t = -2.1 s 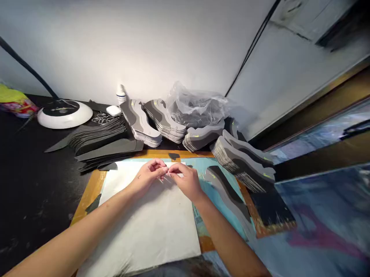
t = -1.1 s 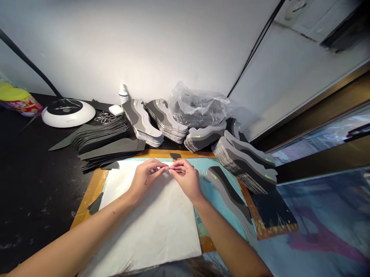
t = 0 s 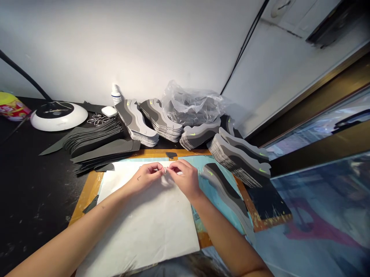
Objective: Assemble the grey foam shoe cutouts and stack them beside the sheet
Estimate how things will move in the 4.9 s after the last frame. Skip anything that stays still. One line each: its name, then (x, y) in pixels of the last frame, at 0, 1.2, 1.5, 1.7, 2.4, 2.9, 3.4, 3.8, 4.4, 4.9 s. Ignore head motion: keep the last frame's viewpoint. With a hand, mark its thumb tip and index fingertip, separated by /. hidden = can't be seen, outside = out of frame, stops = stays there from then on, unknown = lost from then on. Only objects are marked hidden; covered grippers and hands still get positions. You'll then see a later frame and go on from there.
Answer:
thin white elastic band: (165, 171) (173, 167) (168, 163) (167, 163) (169, 171) (176, 165) (163, 171) (170, 163) (171, 164) (173, 160)
left hand: (165, 172)/(163, 176) (167, 170)/(166, 173) (162, 166)/(157, 170) (154, 157)/(147, 165) (158, 162)/(153, 167) (151, 156)/(145, 162) (163, 165)/(161, 166) (165, 168)/(165, 167) (168, 172)/(168, 163) (165, 169)/(164, 169)
right hand: (169, 167)/(168, 170) (181, 159)/(179, 162) (188, 151)/(186, 156) (184, 153)/(182, 160) (195, 149)/(199, 155) (215, 144)/(218, 150) (161, 171)/(161, 176) (167, 166)/(166, 168) (167, 168)/(169, 166) (170, 165)/(171, 165)

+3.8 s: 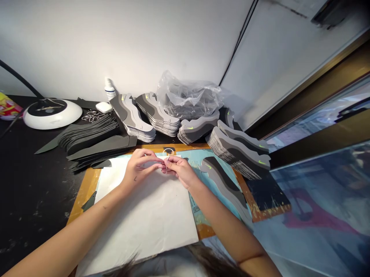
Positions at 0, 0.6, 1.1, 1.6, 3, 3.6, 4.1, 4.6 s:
thin white elastic band: (166, 158) (168, 158) (170, 155) (167, 157) (152, 164) (166, 159) (164, 157) (171, 158)
left hand: (162, 163)/(162, 162) (165, 167)/(166, 158) (162, 164)/(161, 164) (163, 162)/(162, 162) (133, 143)/(128, 147) (152, 161)/(152, 164) (154, 162)/(153, 167) (152, 152)/(154, 148)
right hand: (163, 161)/(163, 163) (164, 163)/(166, 161) (167, 159)/(168, 160) (163, 160)/(166, 160) (165, 166)/(165, 167) (175, 157)/(185, 163) (172, 157)/(180, 165) (177, 152)/(174, 149)

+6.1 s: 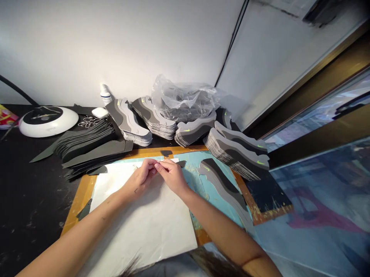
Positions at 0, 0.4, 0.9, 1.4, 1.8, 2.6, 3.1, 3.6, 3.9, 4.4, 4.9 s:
thin white elastic band: (157, 164) (161, 164) (159, 170) (161, 171) (160, 170) (155, 168) stops
left hand: (156, 170)/(157, 166) (154, 166)/(153, 168) (155, 173)/(156, 174) (159, 173)/(158, 171) (157, 172)/(159, 173) (157, 163)/(156, 166) (158, 164)/(154, 169) (157, 168)/(153, 172) (158, 169)/(155, 171) (158, 165)/(152, 171) (158, 164)/(155, 172)
right hand: (156, 164)/(153, 170) (165, 156)/(164, 164) (155, 176)/(156, 181) (160, 167)/(164, 178) (161, 167)/(161, 176) (156, 166)/(165, 160) (162, 166)/(157, 162) (162, 169)/(157, 171) (158, 171)/(156, 171) (160, 167)/(158, 168) (163, 165)/(159, 167)

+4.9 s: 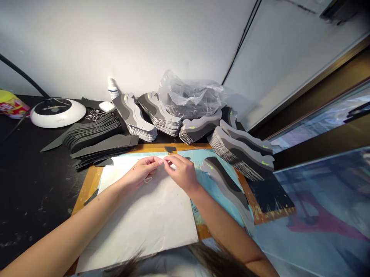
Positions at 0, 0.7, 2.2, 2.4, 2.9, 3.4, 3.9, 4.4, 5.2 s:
thin white elastic band: (161, 162) (164, 158) (166, 161) (166, 164) (166, 163) (165, 160) (165, 161) (160, 170) (166, 161)
left hand: (163, 159)/(159, 166) (162, 164)/(155, 167) (164, 162)/(164, 169) (165, 163)/(166, 169) (164, 163)/(167, 165) (164, 163)/(160, 155) (160, 162)/(158, 162) (161, 163)/(161, 161) (161, 158)/(163, 161)
right hand: (167, 160)/(163, 162) (181, 151)/(179, 153) (176, 149)/(175, 152) (175, 149)/(174, 153) (183, 148)/(175, 145) (163, 158)/(163, 160) (169, 159)/(174, 152) (159, 168)/(159, 169) (163, 164)/(168, 161)

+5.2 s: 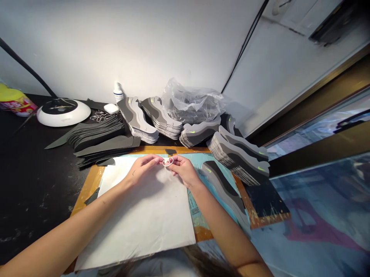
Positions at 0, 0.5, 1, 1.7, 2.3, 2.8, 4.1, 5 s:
left hand: (163, 159)/(164, 162) (168, 170)/(165, 170) (163, 165)/(161, 166) (163, 160)/(164, 165) (162, 163)/(161, 165) (156, 156)/(149, 162) (157, 153)/(153, 157) (158, 163)/(160, 161)
right hand: (164, 165)/(168, 162) (165, 164)/(170, 162) (164, 163)/(167, 163) (168, 161)/(165, 163) (171, 161)/(170, 162) (178, 152)/(180, 158) (168, 161)/(173, 171) (171, 158)/(177, 167)

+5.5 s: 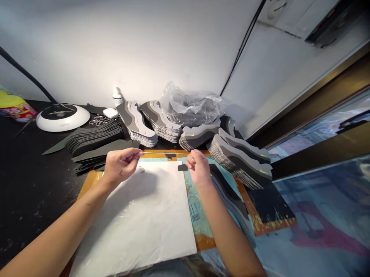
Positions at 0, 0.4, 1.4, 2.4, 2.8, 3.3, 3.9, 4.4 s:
thin white elastic band: (165, 154) (168, 151) (158, 171) (166, 165) (164, 163) (164, 163) (157, 177) (163, 168)
left hand: (141, 155)/(143, 158) (142, 154)/(142, 157) (158, 161)/(163, 159) (162, 167)/(161, 165) (162, 165)/(158, 165) (151, 162)/(155, 164) (161, 170)/(164, 167) (159, 169)/(161, 170)
right hand: (190, 150)/(197, 162) (201, 147)/(205, 160) (152, 182)/(153, 190) (166, 165)/(161, 170) (165, 165)/(161, 167) (170, 163)/(171, 170) (159, 171)/(159, 179) (164, 167)/(161, 169)

